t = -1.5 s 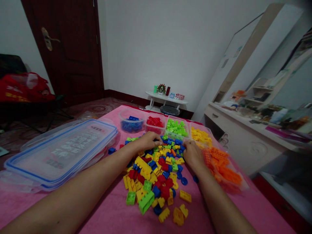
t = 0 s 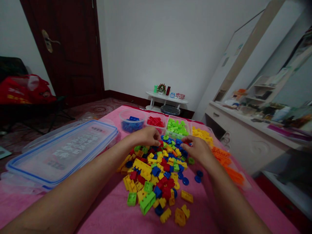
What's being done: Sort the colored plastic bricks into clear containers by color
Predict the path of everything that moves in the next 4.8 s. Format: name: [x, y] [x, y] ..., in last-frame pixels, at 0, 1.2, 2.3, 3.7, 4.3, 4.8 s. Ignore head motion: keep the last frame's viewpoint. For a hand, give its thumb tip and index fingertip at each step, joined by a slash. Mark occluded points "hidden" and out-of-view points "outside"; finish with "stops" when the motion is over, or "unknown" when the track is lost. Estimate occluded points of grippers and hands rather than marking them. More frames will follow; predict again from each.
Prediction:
left hand: [159, 146]/[159, 146] [164, 117]/[164, 118] [156, 151]/[160, 146] [163, 119]/[165, 120] [167, 161]/[171, 157] [172, 150]/[173, 148]
right hand: [184, 144]/[182, 143] [182, 138]/[179, 136] [167, 151]/[162, 145] [184, 133]/[181, 133] [179, 149]/[177, 152] [176, 145]/[177, 146]

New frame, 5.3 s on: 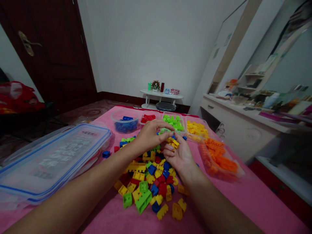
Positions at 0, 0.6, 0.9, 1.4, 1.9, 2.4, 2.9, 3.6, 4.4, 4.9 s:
handful of yellow bricks: hidden hidden hidden [175, 134] [171, 144] [169, 136] [172, 146] [165, 147] hidden hidden
left hand: [172, 134]/[176, 131] [156, 123]/[159, 122] [151, 123]/[152, 123] [158, 142]/[161, 140] [137, 156]/[143, 149] [144, 142]/[151, 139] [143, 146]/[147, 142] [158, 139]/[164, 130] [161, 145]/[165, 140] [137, 150]/[141, 149]
right hand: [175, 131]/[170, 137] [172, 119]/[171, 120] [124, 181]/[125, 167] [171, 135]/[176, 138] [169, 148]/[170, 143] [167, 132]/[167, 132] [161, 137]/[161, 136] [162, 129]/[158, 135] unknown

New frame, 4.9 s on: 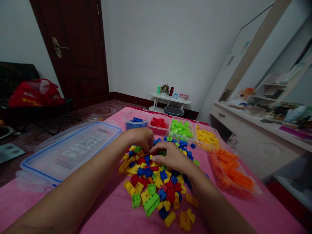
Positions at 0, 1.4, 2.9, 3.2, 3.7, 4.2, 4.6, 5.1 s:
handful of red bricks: hidden [158, 153] [160, 152] [164, 144] [160, 140] hidden hidden hidden
left hand: [147, 152]/[151, 151] [143, 157]/[147, 154] [160, 126]/[160, 127] [161, 123]/[162, 133] [165, 132]/[169, 137] [165, 107]/[163, 110] [167, 141]/[167, 142] [163, 150]/[164, 148]
right hand: [154, 157]/[151, 153] [159, 156]/[157, 152] [159, 155]/[156, 151] [164, 147]/[161, 144] [178, 127]/[178, 123] [187, 126]/[185, 124] [175, 144]/[173, 143] [177, 155]/[173, 152]

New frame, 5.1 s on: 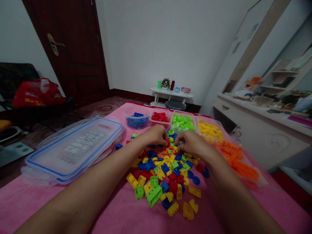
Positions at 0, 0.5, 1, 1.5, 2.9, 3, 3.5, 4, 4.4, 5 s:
pile of mixed colored bricks: [163, 170] [163, 170] [163, 170] [163, 170] [163, 170] [163, 170] [170, 163] [162, 170] [162, 170] [173, 159]
few red bricks: [168, 141] [149, 124] [156, 128] [163, 132] hidden hidden hidden hidden hidden hidden
left hand: [165, 143]/[166, 141] [158, 118]/[157, 121] [151, 141]/[149, 136] [166, 134]/[168, 133] [155, 131]/[158, 129] [152, 135]/[155, 133] [150, 139]/[153, 137] [141, 131]/[145, 130] [132, 144]/[137, 141] [166, 121]/[170, 118]
right hand: [179, 148]/[175, 145] [179, 143]/[177, 143] [189, 145]/[189, 145] [183, 150]/[183, 148] [176, 132]/[172, 128] [170, 139]/[164, 131] [133, 178]/[128, 165] [157, 158]/[155, 154] [160, 155]/[156, 146] [158, 182]/[150, 178]

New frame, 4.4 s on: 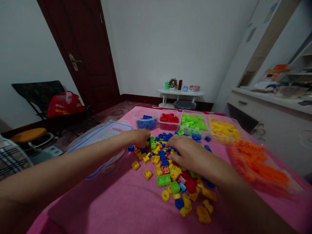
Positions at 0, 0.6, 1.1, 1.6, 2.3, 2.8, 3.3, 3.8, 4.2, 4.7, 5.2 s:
pile of mixed colored bricks: [172, 170] [182, 159] [179, 169] [179, 169] [179, 169] [179, 169] [179, 169] [179, 169] [183, 163] [183, 159] [176, 167]
handful of red bricks: hidden hidden hidden hidden [176, 137] [171, 131] [171, 134] hidden hidden hidden hidden
left hand: [143, 145]/[147, 142] [174, 122]/[178, 118] [180, 134]/[183, 131] [166, 157]/[171, 154] [171, 138]/[176, 137] unknown
right hand: [170, 155]/[165, 147] [169, 182]/[161, 178] [200, 145]/[199, 144] [217, 166]/[213, 165] [181, 143]/[176, 137] [184, 130]/[183, 126] [183, 119]/[182, 114] [173, 130]/[170, 127] [126, 165]/[126, 152] [155, 159]/[152, 159] [175, 135]/[168, 131]

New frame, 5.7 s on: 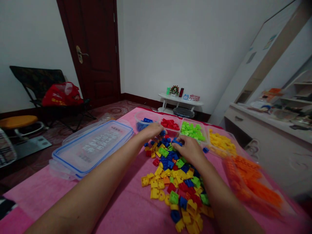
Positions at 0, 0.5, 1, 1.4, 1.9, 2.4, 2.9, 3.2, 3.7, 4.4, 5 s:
handful of blue bricks: [162, 134] [166, 142] [174, 143] [164, 121] hidden hidden hidden hidden hidden hidden hidden
handful of green bricks: hidden hidden hidden hidden hidden hidden [180, 133] [180, 132] [187, 133] [194, 129] hidden
left hand: [165, 131]/[166, 134] [172, 131]/[171, 136] [179, 130]/[183, 141] [167, 113]/[171, 118] [170, 124]/[170, 124] [162, 156]/[167, 151] [181, 136]/[179, 136] [182, 133]/[180, 132] [187, 136]/[187, 128] [173, 120]/[175, 119] [171, 118]/[173, 118]
right hand: [174, 144]/[176, 143] [170, 164]/[168, 159] [178, 143]/[175, 134] [191, 132]/[189, 128] [193, 140]/[191, 139] [182, 163]/[182, 159] [195, 150]/[194, 151] [197, 151]/[198, 153] [191, 127]/[186, 129] [192, 113]/[194, 119] [157, 150]/[152, 148]

